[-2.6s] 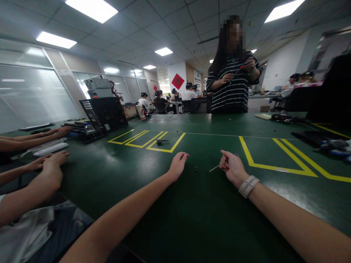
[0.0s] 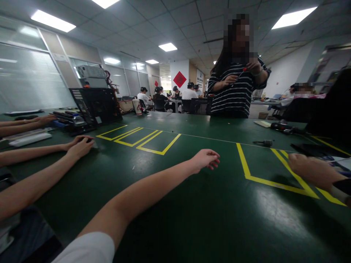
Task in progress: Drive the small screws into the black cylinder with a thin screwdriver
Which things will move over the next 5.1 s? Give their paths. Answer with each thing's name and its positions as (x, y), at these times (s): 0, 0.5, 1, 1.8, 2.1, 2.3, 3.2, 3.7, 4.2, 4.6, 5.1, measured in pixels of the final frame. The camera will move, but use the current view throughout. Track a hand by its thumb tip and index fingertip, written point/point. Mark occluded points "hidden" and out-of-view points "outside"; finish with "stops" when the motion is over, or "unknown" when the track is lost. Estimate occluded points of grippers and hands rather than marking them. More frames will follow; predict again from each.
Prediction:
thin purple-handled screwdriver: hidden (255, 199) hidden hidden hidden (266, 235) (242, 219) (229, 250) (223, 250) stops
black cylinder with silver rim: hidden (229, 185) (212, 184) (206, 190) (200, 190) (199, 191) (201, 197) (200, 198) (203, 206) stops
left hand: (217, 157)/(221, 158) (231, 174)/(238, 183) (219, 200)/(221, 180) (213, 205)/(218, 187) (207, 206)/(210, 184) (206, 207)/(209, 184) (203, 212)/(210, 191) (199, 207)/(206, 190) (204, 216)/(211, 199) (203, 207)/(211, 204) (204, 208)/(210, 204)
right hand: (297, 162)/(296, 172) (226, 216)/(214, 204) (288, 163)/(288, 165) (235, 224)/(219, 213) (221, 237)/(203, 226) (240, 215)/(234, 215) (224, 207)/(235, 231) outside outside outside (211, 262)/outside

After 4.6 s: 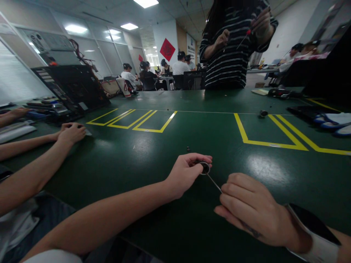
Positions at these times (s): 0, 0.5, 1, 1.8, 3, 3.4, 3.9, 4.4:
thin purple-handled screwdriver: (225, 196) (225, 196) (238, 204) (214, 138) (256, 124) (213, 147) (216, 148) (213, 152)
black cylinder with silver rim: (204, 168) (204, 168) (185, 143) (181, 140) (192, 152) (193, 146) stops
left hand: (206, 168)/(213, 163) (206, 168)/(212, 164) (188, 144)/(190, 137) (182, 141)/(183, 133) (202, 160)/(197, 148) (204, 150)/(197, 148) (204, 146)/(198, 147) (203, 147)/(198, 148)
right hand: (219, 207)/(222, 210) (217, 204)/(219, 208) (221, 188)/(219, 192) (199, 144)/(195, 146) (245, 109)/(240, 126) (215, 141)/(213, 152) (218, 142)/(212, 148) (218, 147)/(211, 154)

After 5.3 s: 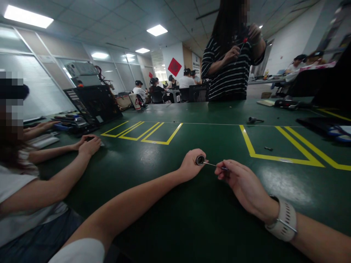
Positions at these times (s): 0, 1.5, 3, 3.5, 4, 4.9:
thin purple-handled screwdriver: (222, 168) (221, 153) (227, 160) (226, 159) (224, 159) (219, 157)
right hand: (225, 159)/(219, 165) (220, 150)/(219, 157) (223, 157)/(223, 162) (219, 155)/(223, 163) unknown

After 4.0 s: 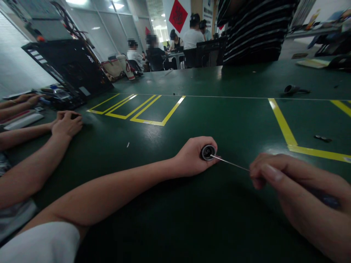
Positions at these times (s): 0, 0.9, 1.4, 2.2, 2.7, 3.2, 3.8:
thin purple-handled screwdriver: (258, 168) (252, 168) (257, 177) (255, 168) (258, 167) (258, 169) (259, 175)
black cylinder with silver rim: (208, 152) (212, 159) (216, 166) (214, 161) stops
left hand: (221, 160)/(214, 156) (220, 161)/(217, 160) (218, 164)/(218, 165) (220, 164)/(217, 163) (219, 161)/(217, 160) (213, 159)/(215, 159) (213, 159)/(215, 159)

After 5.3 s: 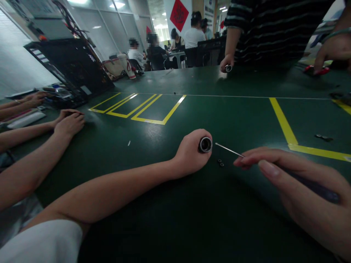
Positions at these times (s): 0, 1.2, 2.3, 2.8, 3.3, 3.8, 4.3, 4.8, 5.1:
thin purple-handled screwdriver: (263, 165) (226, 170) (255, 180) (252, 166) (249, 190) (249, 164) (258, 183) (250, 164) (258, 171)
black cylinder with silver rim: (205, 145) (211, 155) (214, 159) (213, 159) (214, 162) (213, 159) (215, 163) (213, 159) (214, 158)
left hand: (209, 148)/(210, 145) (213, 159)/(215, 158) (213, 160)/(217, 160) (214, 160)/(217, 159) (212, 160)/(216, 161) (215, 161)/(218, 161) (214, 162)/(217, 163) (215, 161)/(217, 161) (214, 159)/(216, 160)
right hand: (254, 166)/(239, 162) (238, 195)/(217, 181) (243, 185)/(230, 181) (255, 162)/(244, 166) (244, 197)/(236, 194) (254, 156)/(247, 166) (246, 186)/(240, 184) (253, 154)/(247, 165) (248, 169)/(241, 171)

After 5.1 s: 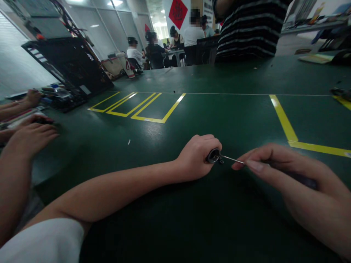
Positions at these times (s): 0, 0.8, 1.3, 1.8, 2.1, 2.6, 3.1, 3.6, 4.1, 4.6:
thin purple-handled screwdriver: (258, 167) (252, 160) (252, 162) (252, 162) (252, 162) (254, 158) (255, 159) (265, 157) (265, 156) (268, 139)
black cylinder with silver rim: (214, 156) (212, 155) (214, 159) (213, 157) (214, 159) (214, 158) (214, 157) (213, 156) (215, 161) (220, 179)
left hand: (214, 157)/(217, 157) (217, 156)/(216, 156) (213, 157)/(217, 159) (215, 157)/(217, 157) (213, 158)/(217, 159) (216, 158)/(217, 159) (215, 158)/(217, 159) (215, 157)/(217, 157) (222, 167)/(224, 163) (225, 189)/(234, 186)
right hand: (248, 166)/(241, 168) (256, 151)/(248, 161) (253, 154)/(248, 164) (253, 156)/(247, 163) (252, 154)/(246, 164) (253, 147)/(250, 157) (255, 148)/(252, 157) (258, 145)/(261, 157) (252, 147)/(256, 159) (269, 132)/(267, 139)

